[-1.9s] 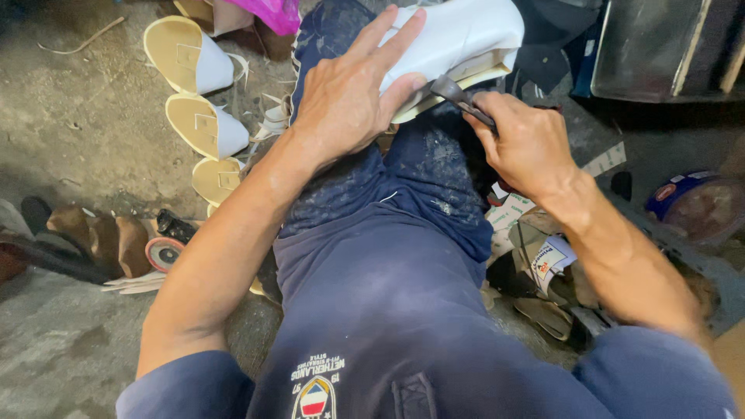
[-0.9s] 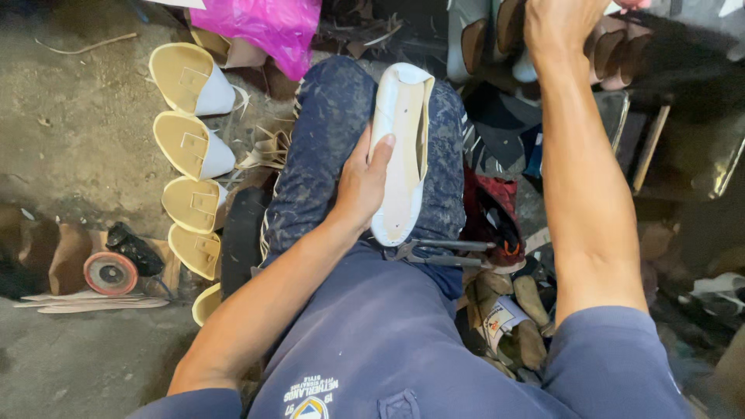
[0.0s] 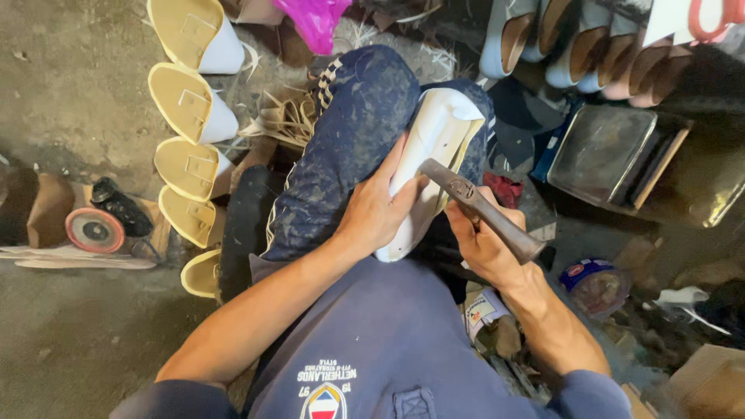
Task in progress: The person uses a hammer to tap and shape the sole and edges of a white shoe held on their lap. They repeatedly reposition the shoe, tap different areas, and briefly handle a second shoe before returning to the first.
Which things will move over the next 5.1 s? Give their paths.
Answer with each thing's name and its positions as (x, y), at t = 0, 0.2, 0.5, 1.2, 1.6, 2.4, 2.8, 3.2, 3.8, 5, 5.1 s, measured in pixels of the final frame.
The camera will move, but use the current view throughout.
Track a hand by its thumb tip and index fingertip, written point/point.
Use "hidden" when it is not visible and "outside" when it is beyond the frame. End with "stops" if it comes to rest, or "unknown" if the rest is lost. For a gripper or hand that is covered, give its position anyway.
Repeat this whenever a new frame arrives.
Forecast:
white shoe with straps: (428, 163) (425, 165) (426, 168) (439, 163) (440, 162) (425, 161) (410, 168) (403, 162) (406, 160) (419, 168) (420, 166)
cobbler's hammer with wooden handle: (477, 207) (468, 205) (484, 192) (610, 300) (560, 262) (481, 202) (459, 227) (440, 252) (503, 205) (453, 258) (444, 260)
left hand: (423, 176)/(405, 131) (421, 177)/(405, 134) (423, 178)/(406, 127) (430, 182)/(413, 111) (430, 178)/(416, 104) (399, 181)/(360, 103) (395, 182)/(349, 108) (394, 183)/(343, 107) (388, 183)/(344, 105) (402, 201)/(377, 151) (401, 200)/(376, 151)
right hand: (451, 205)/(463, 214) (443, 201)/(460, 207) (451, 200)/(460, 197) (570, 289)/(568, 267) (534, 230)/(523, 225) (463, 198)/(471, 177) (444, 204)/(455, 187) (410, 208)/(430, 184) (465, 168)/(474, 165) (427, 234)/(439, 221) (425, 241)/(438, 225)

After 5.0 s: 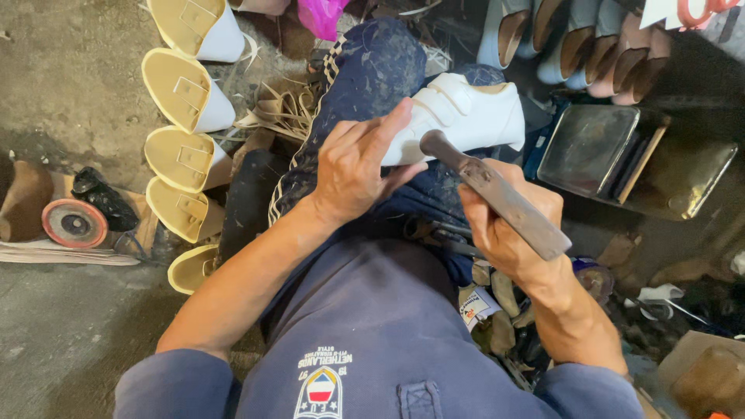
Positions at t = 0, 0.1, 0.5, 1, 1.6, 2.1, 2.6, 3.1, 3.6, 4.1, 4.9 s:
white shoe with straps: (448, 121) (448, 119) (452, 117) (468, 130) (455, 123) (455, 129) (483, 128) (486, 194) (492, 157) (479, 100) (482, 69)
dark metal pincers: (445, 236) (445, 236) (445, 236) (445, 236) (445, 236) (445, 236) (445, 236) (445, 236) (446, 242) (465, 204) (459, 141)
cobbler's hammer with wooden handle: (495, 192) (483, 198) (516, 184) (586, 206) (611, 173) (578, 135) (653, 80) (743, 14) (743, 14) hidden hidden
left hand: (427, 159)/(409, 101) (425, 159)/(407, 101) (422, 158)/(404, 102) (425, 176)/(413, 129) (412, 134)/(405, 111) (414, 152)/(404, 126) (514, 138)/(511, 44) (475, 232)/(466, 174) (475, 207)/(465, 101) (424, 131)/(440, 87) (422, 100)/(452, 61)
right hand: (457, 185)/(466, 176) (453, 194)/(463, 182) (487, 181)/(502, 179) (538, 193)/(541, 193) (545, 166)/(547, 160) (537, 120)/(543, 120) unknown

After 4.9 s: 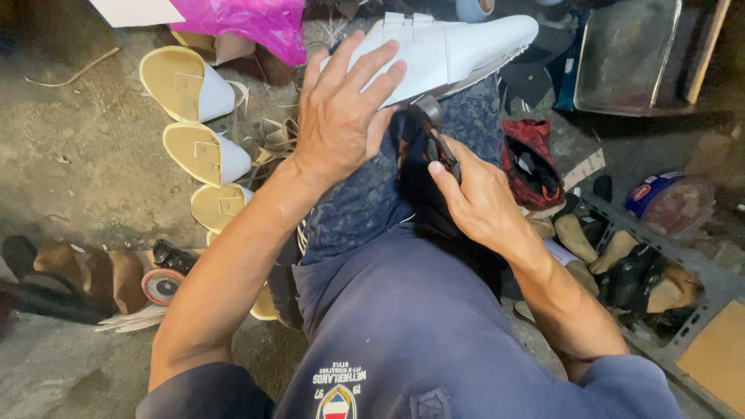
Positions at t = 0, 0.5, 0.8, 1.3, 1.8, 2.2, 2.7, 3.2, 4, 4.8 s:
white shoe with straps: (436, 58) (436, 58) (435, 56) (433, 33) (435, 22) (435, 33) (447, 97) (439, 75) (448, 57) (447, 61)
dark metal pincers: (438, 140) (443, 137) (446, 131) (450, 91) (448, 93) (440, 123) (428, 157) (480, 132) (505, 106) (423, 153)
left hand: (389, 110)/(400, 66) (391, 108)/(402, 73) (392, 112)/(404, 60) (404, 55)/(406, 4) (403, 59)/outside (405, 86)/outside (419, 121)/(418, 89) (439, 78)/(398, 80) (431, 101)/(426, 16) (380, 126)/(382, 61)
right hand: (437, 163)/(432, 137) (441, 164)/(442, 149) (451, 162)/(447, 161) (449, 117)/(456, 141) (442, 112)/(444, 117) (430, 139)/(438, 150) (417, 167)/(419, 171) (471, 159)/(503, 104) (488, 131)/(543, 98) (433, 176)/(420, 148)

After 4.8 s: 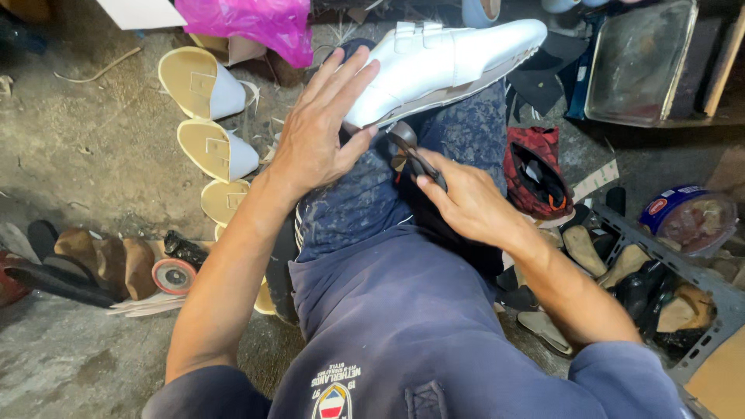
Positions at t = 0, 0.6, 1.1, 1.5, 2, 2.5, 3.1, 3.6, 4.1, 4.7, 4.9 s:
white shoe with straps: (436, 68) (437, 74) (445, 92) (445, 76) (443, 78) (452, 82) (439, 86) (441, 94) (445, 86) (451, 77) (447, 79)
dark metal pincers: (416, 157) (409, 155) (409, 166) (457, 139) (437, 153) (492, 136) (483, 125) (479, 139) (482, 130) (503, 125) (488, 147)
left hand: (372, 129)/(373, 66) (366, 132)/(371, 76) (391, 134)/(385, 80) (397, 114)/(393, 64) (388, 141)/(386, 71) (437, 118)/(444, 68) (428, 116)/(434, 65) (436, 113)/(432, 70) unknown
right hand: (422, 180)/(412, 152) (413, 165)/(413, 154) (412, 178)/(418, 184) (451, 171)/(478, 118) (436, 170)/(463, 120) (509, 170)/(512, 119) (487, 141)/(497, 129) (475, 141)/(485, 141) (490, 150)/(499, 147) (513, 147)/(522, 131) (501, 164)/(497, 141)

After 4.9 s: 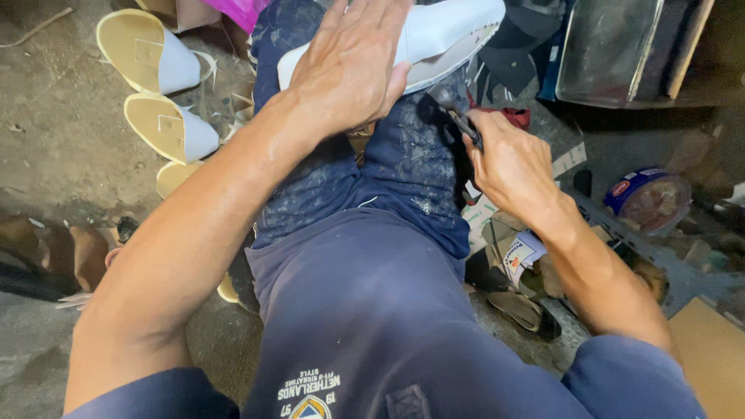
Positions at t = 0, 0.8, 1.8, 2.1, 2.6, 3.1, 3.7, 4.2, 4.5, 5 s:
white shoe with straps: (413, 42) (411, 60) (406, 57) (400, 78) (397, 71) (407, 65) (394, 80) (386, 80) (385, 81) (377, 83)
dark metal pincers: (459, 122) (474, 96) (467, 91) (454, 128) (458, 106) (449, 115) (426, 227) (431, 196) stops
cobbler's hammer with wooden handle: hidden hidden hidden hidden hidden hidden hidden hidden (578, 61) (544, 83)
left hand: (407, 71)/(411, 10) (399, 87)/(405, 36) (408, 77)/(404, 28) (417, 104)/(418, 40) (416, 82)/(413, 30) (418, 79)/(423, 27) (434, 88)/(415, 51) (418, 81)/(419, 35) (413, 86)/(431, 36) (412, 92)/(433, 36)
right hand: (471, 140)/(468, 116) (474, 113)/(478, 101) (468, 107)/(475, 100) (454, 140)/(462, 140) (469, 134)/(472, 118) (457, 121)/(457, 112) (443, 247)/(433, 203) outside (547, 61)/(526, 71) (505, 83)/(510, 75)

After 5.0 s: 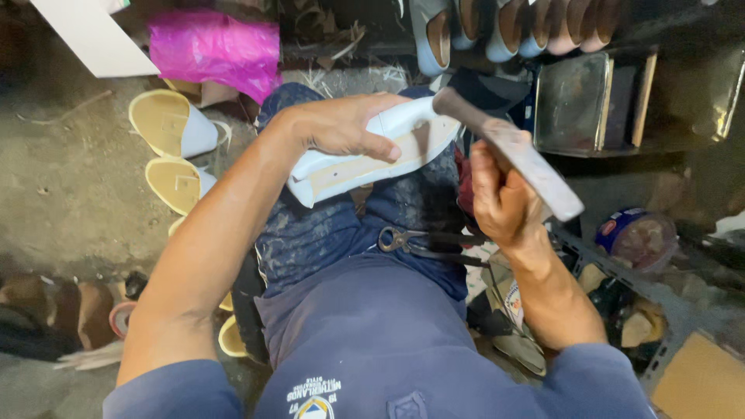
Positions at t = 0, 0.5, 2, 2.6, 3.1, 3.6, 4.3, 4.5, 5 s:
white shoe with straps: (375, 151) (375, 151) (379, 145) (380, 145) (378, 147) (389, 170) (389, 161) (392, 161) (382, 173)
cobbler's hammer with wooden handle: (508, 149) (504, 148) (402, 177) (390, 190) (449, 169) (551, 151) (516, 184) (498, 174) (461, 140)
left hand: (404, 157)/(418, 114) (403, 162)/(422, 110) (395, 102)/(410, 101) (393, 103)/(406, 103) (390, 104)/(406, 106) (392, 192)/(423, 148) (403, 198)/(374, 156) (404, 199)/(376, 160) (406, 206)/(383, 171)
right hand: (477, 150)/(481, 143) (474, 153)/(459, 181) (374, 177)/(394, 191) (357, 190)/(373, 191) (419, 162)/(432, 160) (492, 150)/(484, 163) (496, 182)/(483, 192) (468, 165)/(468, 158) (449, 147)/(438, 125)

